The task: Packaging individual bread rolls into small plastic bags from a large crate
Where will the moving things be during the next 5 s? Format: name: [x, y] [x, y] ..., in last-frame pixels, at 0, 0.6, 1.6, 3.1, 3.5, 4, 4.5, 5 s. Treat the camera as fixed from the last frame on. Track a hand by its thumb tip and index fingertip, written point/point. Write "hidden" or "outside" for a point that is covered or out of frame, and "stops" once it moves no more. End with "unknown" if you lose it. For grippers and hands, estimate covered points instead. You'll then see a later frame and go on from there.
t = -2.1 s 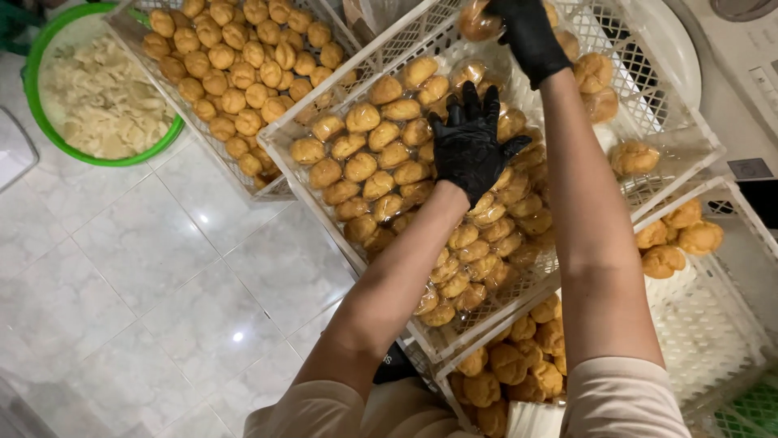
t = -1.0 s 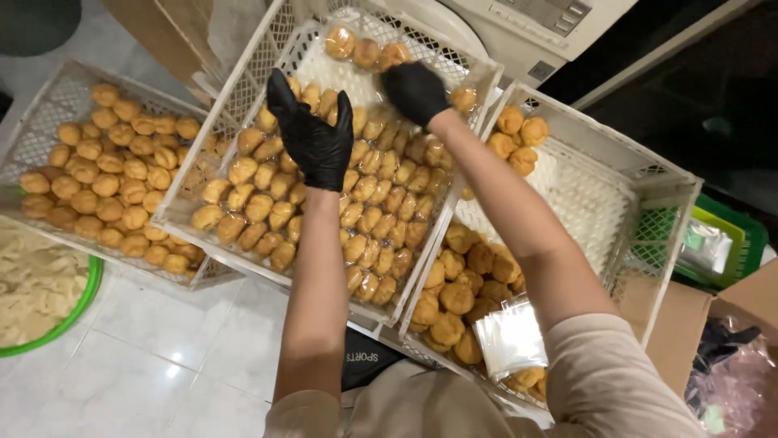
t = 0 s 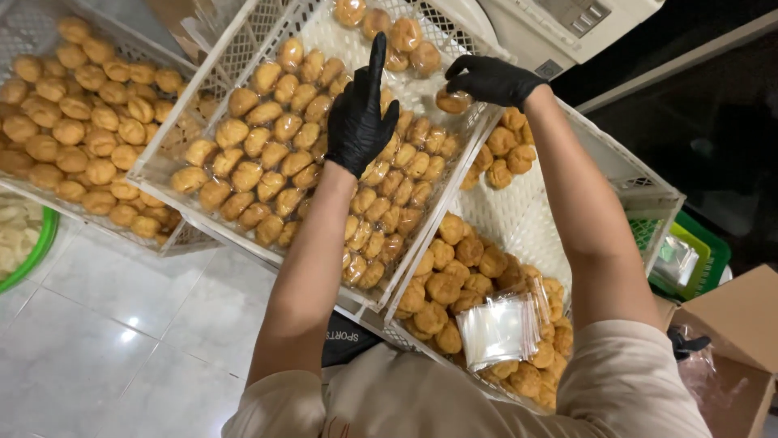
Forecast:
wrapped bread roll: [453, 100] [467, 118] [460, 119] stops
wrapped bread roll: [424, 58] [424, 58] [445, 63] [451, 113] [448, 112] stops
wrapped bread roll: [406, 34] [406, 34] [406, 34] [406, 34] [399, 50] [423, 97] stops
left hand: [394, 98]/[380, 43] [471, 152]/[463, 120] [472, 155]/[461, 122] [453, 140]/[445, 105] [451, 145]/[443, 105] [382, 84]/[365, 63] [375, 79]/[356, 63] [374, 82]/[357, 68]
right hand: [448, 87]/[446, 80] [472, 113]/[451, 120] [444, 66]/[437, 51] [441, 100]/[431, 90] [398, 67]/[418, 52] [407, 91]/[431, 100] [400, 70]/[419, 58] [405, 80]/[399, 36]

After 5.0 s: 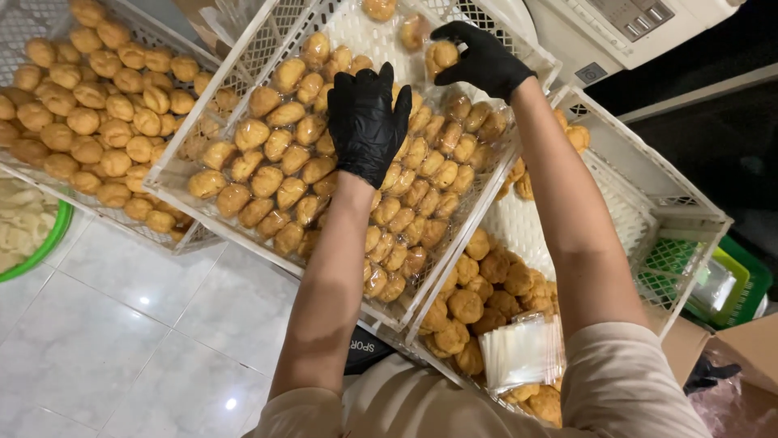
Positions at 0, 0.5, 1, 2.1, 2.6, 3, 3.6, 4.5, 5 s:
wrapped bread roll: [442, 57] [447, 72] [440, 102] [442, 106] [442, 106] hidden hidden hidden hidden
wrapped bread roll: [413, 32] [413, 32] [413, 32] [427, 92] [422, 91] hidden hidden hidden hidden
wrapped bread roll: [378, 7] [378, 7] [378, 7] [378, 7] [378, 7] [372, 15] [420, 80] hidden hidden
left hand: [406, 87]/[388, 71] [407, 92]/[389, 77] [409, 92]/[390, 77] [404, 92]/[387, 76] [409, 93]/[389, 74] [405, 89]/[385, 72] [400, 83]/[380, 68] [440, 110]/[394, 97] [555, 334]/[546, 312]
right hand: [436, 82]/[433, 34] [427, 77]/[440, 55] [423, 96]/[437, 90] [445, 90]/[403, 60] [417, 67]/[404, 32] [373, 18]/[375, 2] [411, 79]/[403, 63] outside/[705, 343] [582, 387]/[587, 375]

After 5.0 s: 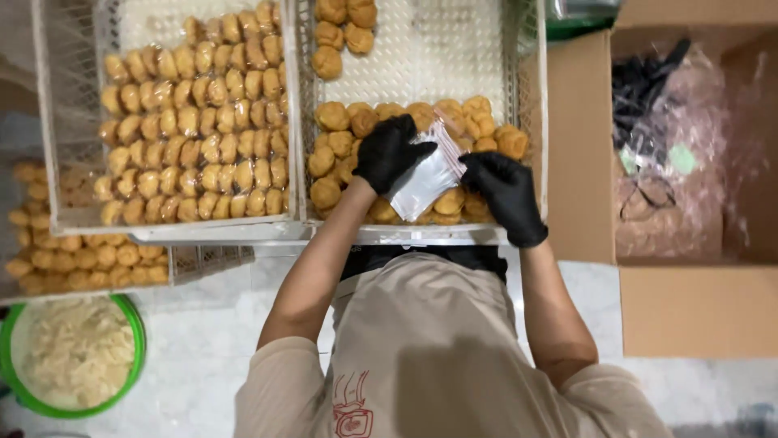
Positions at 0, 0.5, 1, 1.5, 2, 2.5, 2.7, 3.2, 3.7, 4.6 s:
golden bread roll: [326, 62] [326, 62] [342, 82] [440, 140] [444, 159] [446, 183] [430, 198] [443, 193] [438, 156] [423, 194]
small clear plastic bag: [425, 174] [396, 160] [377, 169] [381, 153] [410, 161] [436, 183] [429, 196] [444, 192] [440, 159] [424, 198]
left hand: [429, 144]/[414, 133] [390, 161]/[380, 149] [376, 166]/[371, 158] [373, 153]/[364, 141] [432, 174]/[413, 137] [461, 190]/[450, 146] [465, 196]/[454, 162] [465, 174]/[453, 145] [428, 139]/[440, 103] [406, 169]/[406, 154]
right hand: [464, 167]/[467, 155] [395, 89]/[391, 83] [324, 89]/[323, 57] [418, 133]/[438, 111] [446, 172]/[449, 139] [463, 171]/[463, 156] [464, 184]/[465, 187] [464, 140]/[472, 136] [686, 84]/[683, 72] [427, 152]/[418, 147]

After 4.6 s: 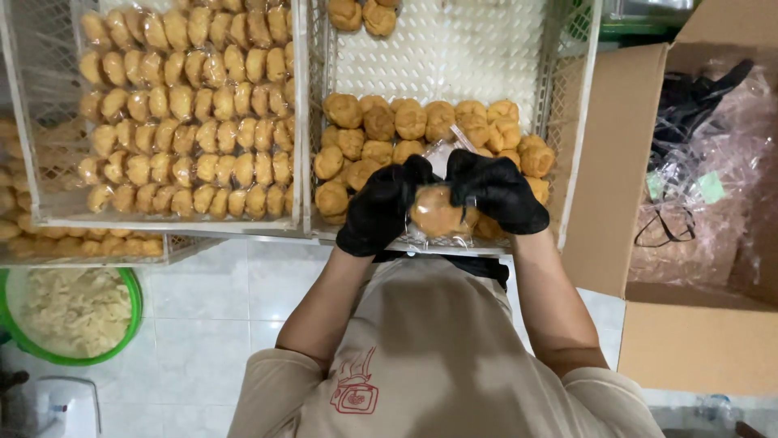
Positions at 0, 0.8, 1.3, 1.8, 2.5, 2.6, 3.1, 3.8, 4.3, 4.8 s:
golden bread roll: [438, 211] [200, 158] stops
golden bread roll: [379, 18] outside [452, 176] [478, 151] [465, 182] [460, 187] [450, 192] [458, 202] [463, 197] [469, 191]
small clear plastic bag: [438, 215] [202, 159] stops
small clear plastic bag: hidden hidden [427, 151] [439, 161] [442, 186] [443, 189] [446, 196] [460, 204] [464, 201] [467, 193]
left hand: [424, 191]/[427, 171] [436, 155]/[413, 117] [420, 157]/[420, 150] [437, 173]/[439, 163] [464, 206]/[452, 164] [469, 209]/[457, 168] [450, 202]/[442, 169] [480, 198]/[471, 155] [476, 190]/[482, 150] [460, 166]/[475, 143]
right hand: [450, 173]/[440, 166] outside [459, 177]/[452, 145] [479, 158]/[506, 133] [480, 192]/[487, 170] [482, 196]/[486, 177] [482, 197]/[477, 184] [482, 171]/[496, 158] [661, 167]/[676, 150] [535, 189]/[542, 173]

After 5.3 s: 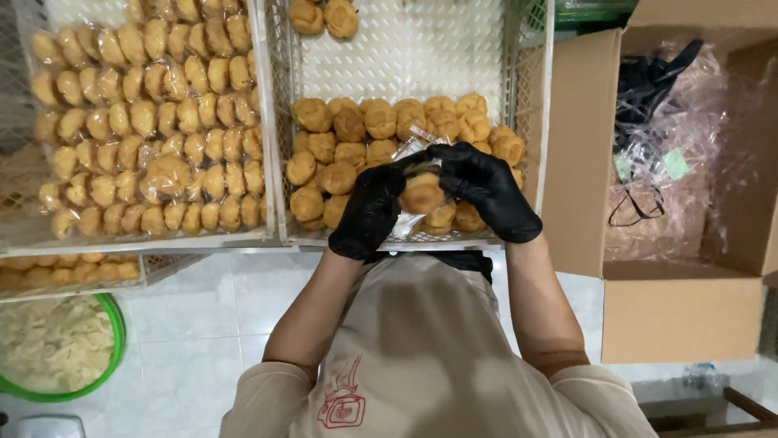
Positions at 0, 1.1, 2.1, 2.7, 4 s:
golden bread roll: [422, 193] [197, 182] stops
golden bread roll: [342, 18] [335, 15] [462, 134] [432, 154] [424, 195]
small clear plastic bag: [422, 195] [196, 182] stops
small clear plastic bag: hidden hidden [390, 163] [410, 180] [423, 197]
left hand: [437, 181]/[433, 163] [326, 183]/[279, 143] [406, 159]/[398, 149] [429, 179]/[413, 151] [447, 189]/[443, 160]
right hand: [437, 177]/[437, 154] [331, 40]/[337, 12] [455, 129]/[468, 107] [443, 166]/[453, 133] [447, 193]/[447, 186]

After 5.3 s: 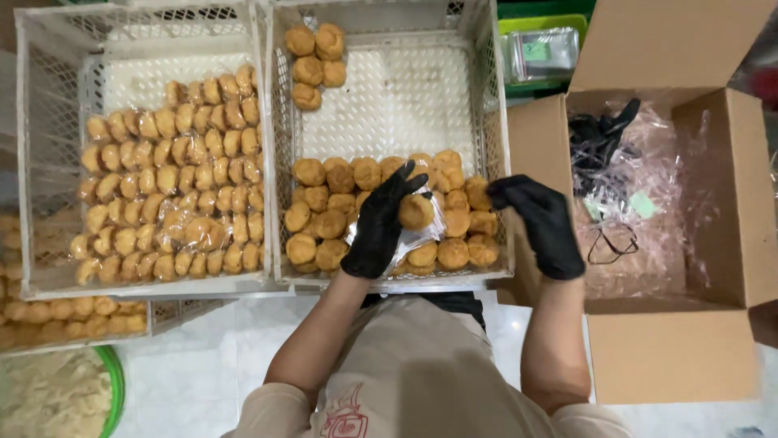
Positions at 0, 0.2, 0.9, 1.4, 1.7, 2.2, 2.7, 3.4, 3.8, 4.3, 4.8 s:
golden bread roll: [416, 212] [414, 208] [341, 223] [194, 201] stops
golden bread roll: [306, 96] [306, 96] [306, 96] [308, 101] [330, 109] [416, 201] [418, 210] [420, 212] [434, 190] [416, 196] [408, 214]
small clear plastic bag: [417, 213] [414, 210] [344, 223] [194, 201] stops
small clear plastic bag: hidden hidden hidden hidden hidden [389, 208] [385, 204] [389, 208] [383, 199] [401, 208] [408, 224]
left hand: [394, 188]/[409, 166] [404, 191]/[413, 168] [341, 229]/[317, 179] [369, 227]/[345, 187] [405, 206]/[388, 182] [388, 195]/[386, 180] [366, 198]/[372, 181] [389, 199]/[377, 183] [380, 201]/[376, 195] [412, 210]/[404, 189] [421, 220]/[414, 196]
right hand: [504, 187]/[492, 192] [434, 210]/[440, 194] [356, 177]/[347, 182] [297, 119]/[301, 97] [314, 119]/[322, 93] [404, 213]/[398, 180] [407, 216]/[406, 191] [409, 205]/[418, 185] [430, 185]/[443, 164] [421, 183]/[426, 174] [425, 213]/[420, 201]

